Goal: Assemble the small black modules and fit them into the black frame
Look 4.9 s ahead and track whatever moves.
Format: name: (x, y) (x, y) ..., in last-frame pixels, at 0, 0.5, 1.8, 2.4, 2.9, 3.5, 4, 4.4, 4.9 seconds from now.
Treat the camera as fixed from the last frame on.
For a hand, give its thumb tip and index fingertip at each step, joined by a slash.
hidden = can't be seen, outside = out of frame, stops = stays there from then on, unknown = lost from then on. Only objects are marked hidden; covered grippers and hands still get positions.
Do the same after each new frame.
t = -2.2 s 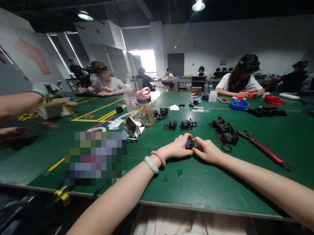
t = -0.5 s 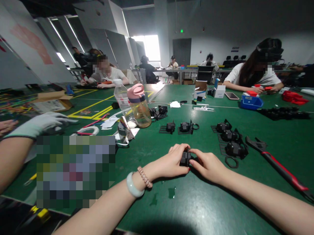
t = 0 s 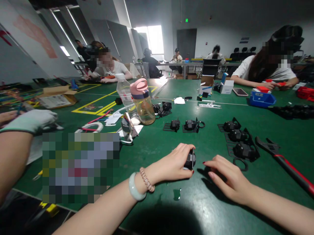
small black module with bracket: (190, 161) (189, 159) (195, 157) (192, 158) (193, 157) (194, 159) stops
left hand: (191, 173)/(198, 152) (191, 171)/(197, 151) (198, 167)/(202, 149) (195, 168)/(200, 149) (196, 168)/(201, 149) (198, 171)/(201, 151) stops
right hand: (213, 177)/(205, 168) (204, 175)/(196, 158) (202, 164)/(198, 153) (201, 166)/(195, 154) (201, 166)/(196, 155) (201, 167)/(196, 155) stops

